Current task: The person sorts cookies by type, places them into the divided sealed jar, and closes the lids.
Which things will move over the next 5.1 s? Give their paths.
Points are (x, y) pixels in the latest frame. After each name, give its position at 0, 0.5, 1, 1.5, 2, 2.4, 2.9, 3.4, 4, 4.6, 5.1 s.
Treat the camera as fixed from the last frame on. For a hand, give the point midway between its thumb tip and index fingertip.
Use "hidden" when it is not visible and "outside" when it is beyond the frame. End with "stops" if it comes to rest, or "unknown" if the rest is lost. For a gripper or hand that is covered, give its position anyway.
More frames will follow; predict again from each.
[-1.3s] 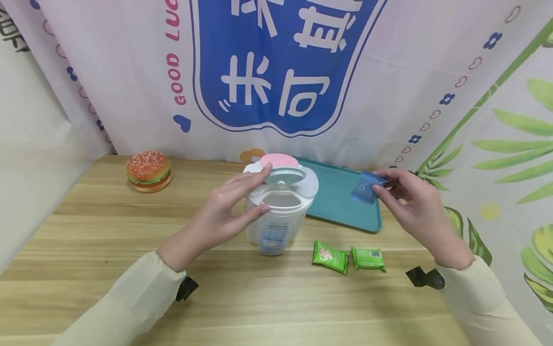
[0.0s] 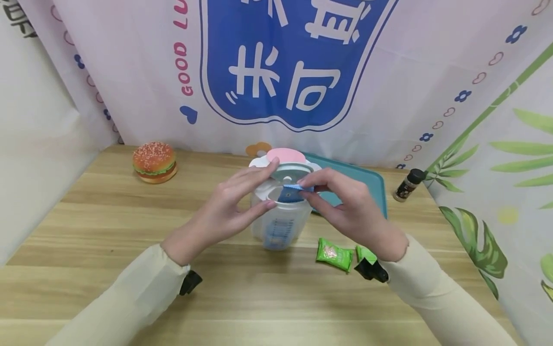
blue cookie packet: (292, 193) (286, 204) (281, 215) (281, 215) (281, 215) (281, 215) (281, 215) hidden hidden hidden hidden
left hand: (269, 186) (270, 186) (269, 186) (269, 186) (269, 187) (271, 185) (273, 178) (273, 187) (271, 194) stops
right hand: (296, 194) (293, 210) (292, 209) (293, 203) (308, 167) (300, 171) (300, 179) (300, 189) (300, 202) stops

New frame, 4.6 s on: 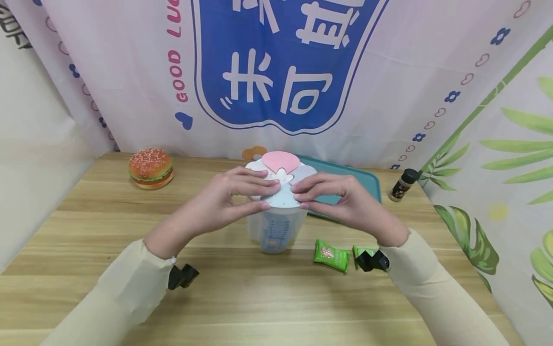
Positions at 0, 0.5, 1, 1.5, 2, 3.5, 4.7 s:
left hand: (266, 199) (266, 199) (257, 184) (231, 200) (240, 224) (239, 187) (227, 166)
right hand: (295, 207) (293, 208) (312, 168) (302, 169) (299, 169) (310, 211) (323, 192)

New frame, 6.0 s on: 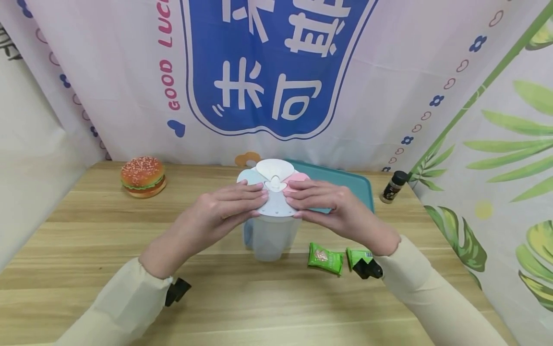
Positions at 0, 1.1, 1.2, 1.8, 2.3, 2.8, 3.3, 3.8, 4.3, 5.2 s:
left hand: (253, 210) (256, 206) (256, 205) (255, 198) (258, 194) stops
right hand: (285, 211) (287, 201) (286, 198) (286, 186) (287, 181) (288, 180) (306, 175) (311, 221) (308, 252) (308, 257)

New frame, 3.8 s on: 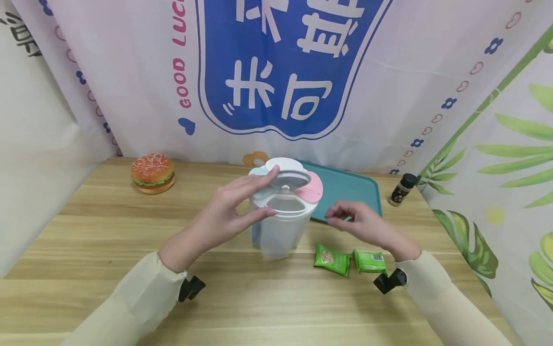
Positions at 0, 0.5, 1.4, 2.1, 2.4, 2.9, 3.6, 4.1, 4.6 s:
green cookie packet: (333, 260) (331, 260) (333, 269) (335, 261) (337, 241) (347, 207) (312, 185) (295, 191) (287, 196)
right hand: (319, 221) (315, 252) (315, 258) (321, 249) (327, 230) (344, 196) (320, 179) (303, 187) (290, 195)

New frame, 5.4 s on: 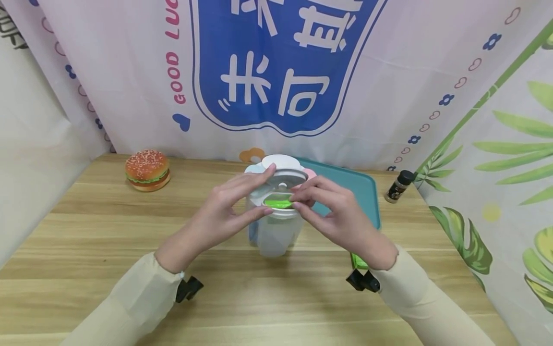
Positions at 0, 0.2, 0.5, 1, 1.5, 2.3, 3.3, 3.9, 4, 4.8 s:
green cookie packet: (278, 204) (272, 241) stops
green cookie packet: (359, 261) (359, 261) (359, 261) (359, 261) (359, 261) (363, 257) (368, 265) (365, 257) (365, 252) (358, 182)
right hand: (287, 207) (287, 208) (287, 209) (307, 204) (333, 232) (349, 257) (350, 262) (351, 247) (352, 243) (356, 178)

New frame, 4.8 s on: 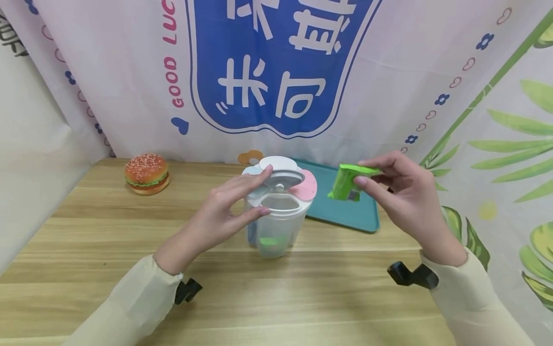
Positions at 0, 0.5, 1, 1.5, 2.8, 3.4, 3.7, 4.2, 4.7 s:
green cookie packet: (350, 182) (305, 179) (285, 193) (280, 204) (274, 229) stops
right hand: (352, 178) (306, 170) (285, 192) (284, 211) (294, 189) (290, 177) (290, 181) (290, 188) (290, 205)

